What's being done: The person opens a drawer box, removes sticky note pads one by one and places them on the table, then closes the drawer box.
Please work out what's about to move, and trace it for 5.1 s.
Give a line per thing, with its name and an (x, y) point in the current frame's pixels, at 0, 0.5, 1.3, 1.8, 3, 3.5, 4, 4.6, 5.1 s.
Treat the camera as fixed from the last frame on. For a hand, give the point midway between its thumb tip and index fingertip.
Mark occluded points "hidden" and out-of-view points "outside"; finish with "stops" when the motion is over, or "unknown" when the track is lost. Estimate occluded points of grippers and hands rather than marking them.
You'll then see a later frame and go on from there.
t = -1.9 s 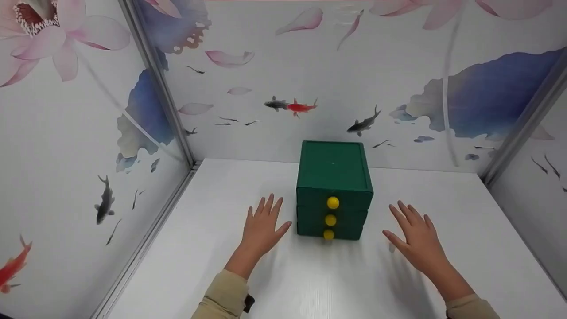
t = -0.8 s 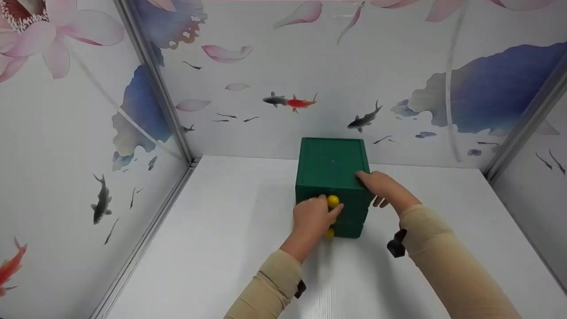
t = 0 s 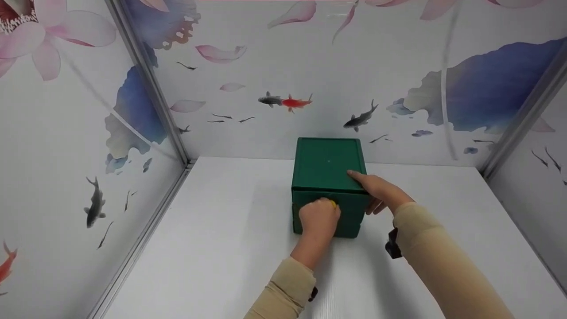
green drawer with yellow knob: (330, 199) (332, 212) (331, 225) (331, 235) stops
blue sticky note pad: hidden (315, 211) (315, 211) (315, 211) (315, 211) (315, 211) (319, 219) (313, 212) (305, 203)
left hand: (335, 213) (336, 224) (336, 238) (336, 249) (322, 214) (312, 218) (311, 216) (313, 215) (305, 206)

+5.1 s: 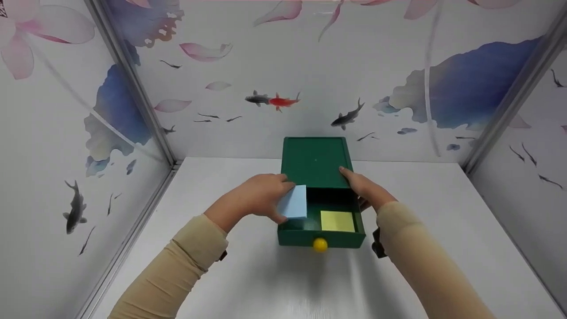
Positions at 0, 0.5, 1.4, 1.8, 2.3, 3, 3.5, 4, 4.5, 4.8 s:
blue sticky note pad: (293, 202) (253, 197) (227, 203) (231, 213) (230, 223) (224, 225) stops
left hand: (294, 205) (255, 199) (229, 209) (231, 220) (230, 229) (237, 219) (244, 214) (265, 207) (298, 211) (314, 217)

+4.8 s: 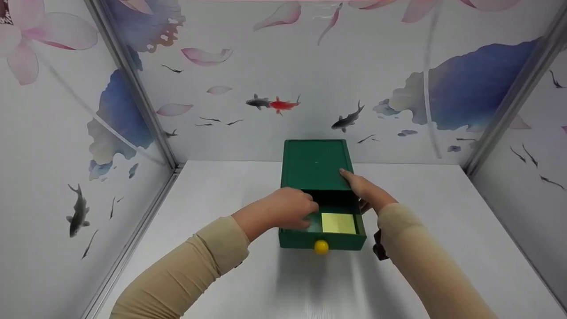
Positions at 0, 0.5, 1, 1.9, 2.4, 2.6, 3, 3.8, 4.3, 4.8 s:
yellow sticky note pad: (338, 223) (338, 223) (338, 223) (341, 223) (340, 223) (337, 220) (321, 209) (276, 198) (245, 194) (242, 208)
left hand: (315, 219) (328, 223) (331, 222) (336, 222) (334, 222) (331, 216) (318, 200) (275, 187) (247, 184) (241, 199)

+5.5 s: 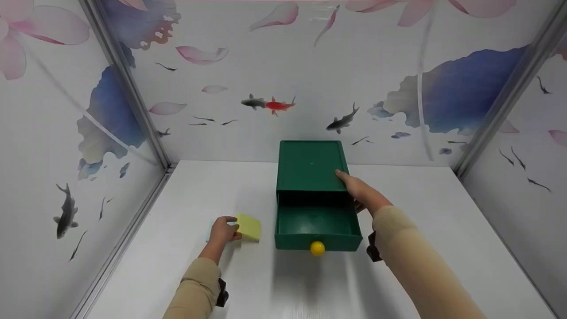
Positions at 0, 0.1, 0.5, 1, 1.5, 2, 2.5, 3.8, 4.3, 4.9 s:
green drawer with yellow knob: (318, 241) (318, 241) (318, 241) (318, 241) (318, 241) (318, 241) (318, 241) (319, 228) (316, 213) (315, 204)
left hand: (242, 224) (243, 225) (244, 229) (246, 231) (242, 220) (253, 221) (273, 234) (285, 225) (286, 209) (287, 197)

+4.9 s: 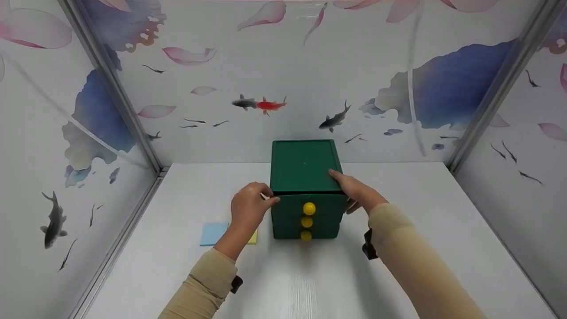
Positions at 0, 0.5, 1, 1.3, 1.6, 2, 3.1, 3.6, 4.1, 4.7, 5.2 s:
green drawer with yellow knob: (307, 219) (307, 219) (307, 219) (307, 219) (307, 219) (308, 218) (307, 224) (308, 231) (309, 241) (309, 254) (309, 265)
left hand: (280, 198) (282, 188) (283, 189) (289, 194) (306, 215) (308, 227) (308, 236) (307, 245) (308, 255) (307, 268) (308, 274)

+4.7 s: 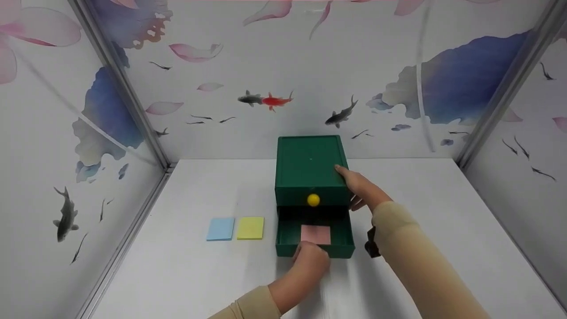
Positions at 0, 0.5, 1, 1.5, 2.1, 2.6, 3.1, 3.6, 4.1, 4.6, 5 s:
green drawer with yellow knob: (315, 250) (315, 260) (315, 264) (314, 264) (319, 264) stops
pink sticky note pad: (315, 234) (315, 234) (315, 234) (315, 234) (315, 234) (315, 234) (315, 234) (315, 234) (323, 247) stops
left hand: (313, 263) (314, 270) (314, 272) (311, 271) (318, 272) (317, 275) (325, 250) (321, 248) (321, 245) (317, 243) (312, 252)

